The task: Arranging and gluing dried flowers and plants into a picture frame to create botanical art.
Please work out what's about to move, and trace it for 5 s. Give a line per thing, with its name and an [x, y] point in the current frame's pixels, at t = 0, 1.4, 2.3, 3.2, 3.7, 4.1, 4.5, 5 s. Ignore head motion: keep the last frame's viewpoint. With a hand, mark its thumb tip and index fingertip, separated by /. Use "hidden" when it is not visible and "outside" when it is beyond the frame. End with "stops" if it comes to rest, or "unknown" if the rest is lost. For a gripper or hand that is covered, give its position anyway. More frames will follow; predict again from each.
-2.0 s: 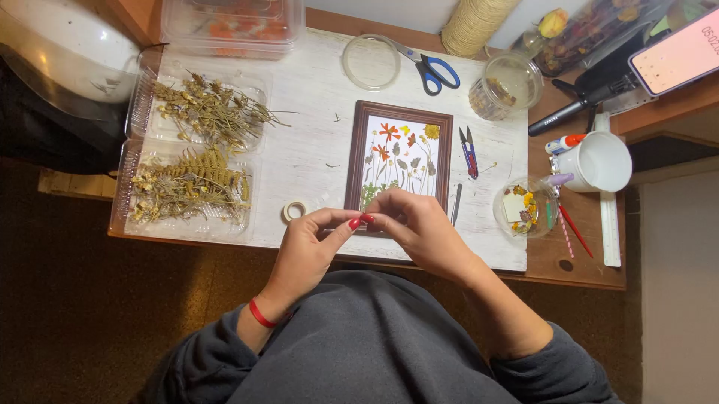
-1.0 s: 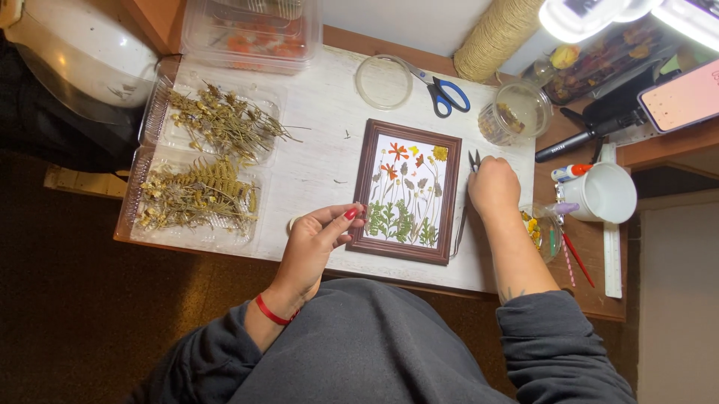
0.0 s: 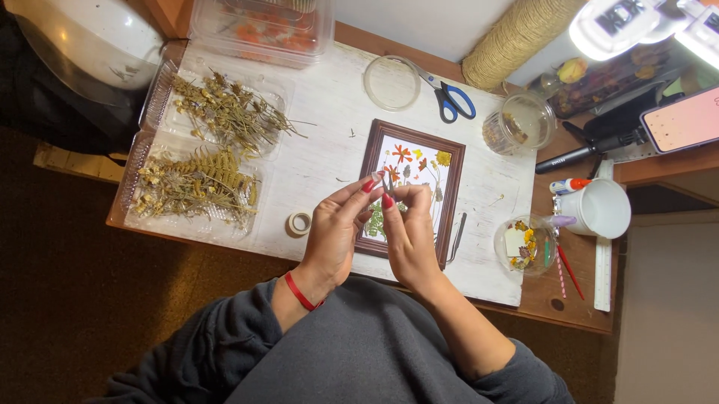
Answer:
small thread snips: [390, 190] [379, 196] [375, 194] [455, 180] [475, 166] [471, 170] [480, 173] [480, 173]
small piece of tape: [380, 176] [370, 180] [366, 186] [371, 201] [374, 209] [374, 210] [383, 203] [388, 209]
left hand: [366, 191]/[377, 180] [361, 193]/[373, 183] [363, 195]/[375, 189] [353, 198]/[365, 181] [356, 216]/[370, 198] [355, 212]/[372, 201] [368, 216]/[381, 199] [373, 232]/[387, 210]
right hand: [390, 200]/[392, 196] [377, 203]/[390, 195] [373, 200]/[384, 202] [445, 184]/[455, 173] [475, 176]/[487, 161] [471, 182]/[474, 165] [396, 211]/[393, 202] [393, 217]/[391, 205]

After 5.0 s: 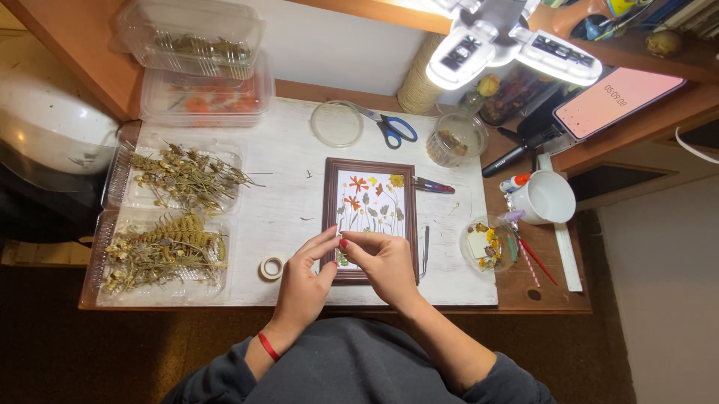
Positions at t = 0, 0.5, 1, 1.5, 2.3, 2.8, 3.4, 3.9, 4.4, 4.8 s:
left hand: [331, 261]/[341, 238] [327, 270]/[341, 236] [325, 276]/[339, 239] [320, 278]/[336, 243] [319, 269]/[337, 256] [332, 278]/[338, 289] [338, 288]/[344, 302] [336, 294]/[348, 305] stops
right hand: [346, 243]/[344, 233] [347, 244]/[343, 234] [346, 246]/[343, 237] [342, 250]/[341, 239] [354, 252]/[350, 237] [359, 288]/[350, 280] [357, 295]/[364, 285] [358, 297]/[367, 289] stops

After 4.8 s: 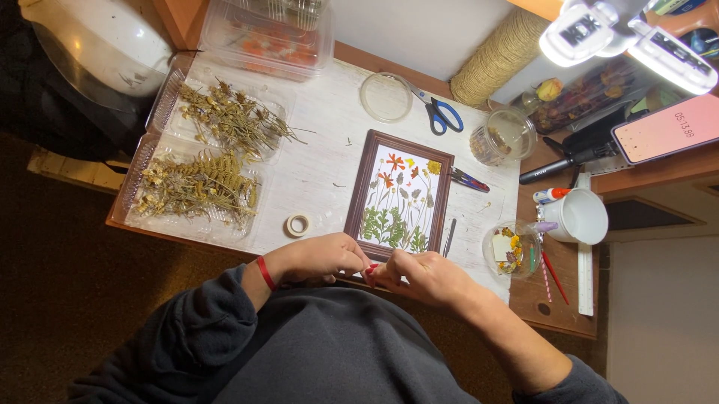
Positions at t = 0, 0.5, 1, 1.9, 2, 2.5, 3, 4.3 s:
small piece of tape: hidden hidden hidden [383, 246] [386, 243] [394, 223] [392, 222] [386, 216]
left hand: [364, 270]/[372, 283] [367, 267]/[366, 284] [361, 271]/[366, 285] [373, 251]/[376, 254] [372, 245]/[380, 243] [383, 240]/[397, 222] [384, 238]/[396, 222] [376, 231]/[384, 218]
right hand: [384, 279]/[397, 271] [378, 283]/[389, 271] [378, 283]/[393, 267] [392, 256]/[403, 246] [396, 250]/[400, 236] [400, 238]/[395, 222] [399, 236]/[391, 223] [390, 229]/[384, 217]

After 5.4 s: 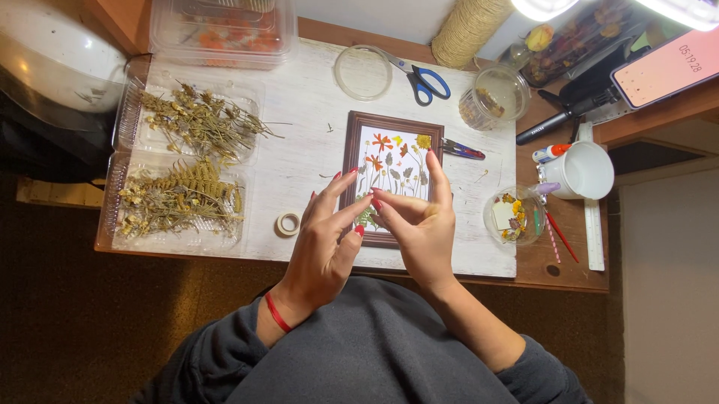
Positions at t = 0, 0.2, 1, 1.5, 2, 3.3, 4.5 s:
left hand: [358, 228]/[368, 194] [358, 229]/[368, 194] [357, 228]/[362, 193] [348, 223]/[361, 196] [339, 226]/[353, 195] [292, 207]/[314, 190] [353, 237]/[370, 225]
right hand: [383, 202]/[435, 152] [381, 201]/[429, 152] [376, 201]/[409, 155] [379, 198]/[407, 155] [365, 202]/[403, 153] [352, 206]/[367, 171] [450, 209]/[458, 207]

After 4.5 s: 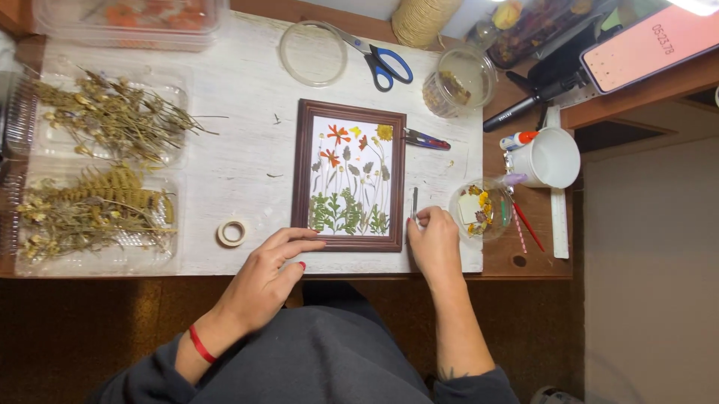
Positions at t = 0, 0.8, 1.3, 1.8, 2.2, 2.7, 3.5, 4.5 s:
metal tweezers: [415, 205] [433, 203] [406, 190] [406, 184] [403, 186] [404, 185] [403, 189] [399, 178]
left hand: [298, 265]/[320, 248] [325, 276]/[345, 236] [343, 266]/[367, 231] [344, 266]/[367, 233] stops
right hand: [412, 219]/[422, 217] [424, 212]/[421, 206] [398, 199]/[399, 190] [399, 191]/[401, 185] [398, 193]/[398, 187] [398, 192]/[399, 185] [394, 196]/[394, 191] [392, 186]/[393, 179]

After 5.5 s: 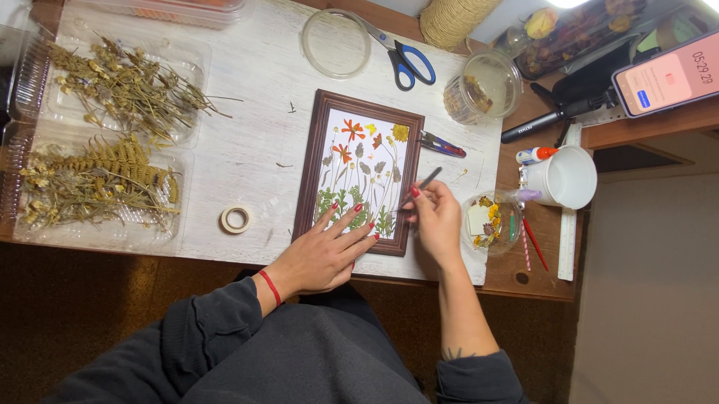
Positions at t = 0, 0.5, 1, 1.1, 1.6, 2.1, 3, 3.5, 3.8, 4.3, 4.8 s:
metal tweezers: [421, 186] [440, 198] [453, 205] [441, 209] [405, 212] [404, 218] [406, 225] [418, 203] [414, 201] [409, 199] [409, 197]
left hand: [352, 263]/[374, 236] [356, 263]/[370, 231] [356, 247]/[369, 239] [350, 234]/[369, 237] [346, 236]/[366, 244] [344, 241]/[365, 250] [336, 232]/[363, 246] [359, 278]/[366, 244] [364, 272]/[370, 234] [367, 271]/[370, 230] [369, 270]/[371, 224]
right hand: [415, 193]/[411, 188] [437, 202]/[435, 199] [452, 205]/[451, 202] [445, 210]/[437, 209] [396, 222]/[390, 215] [393, 229]/[388, 223] [390, 235]/[389, 235] [405, 207]/[404, 206] [401, 205]/[400, 205] stops

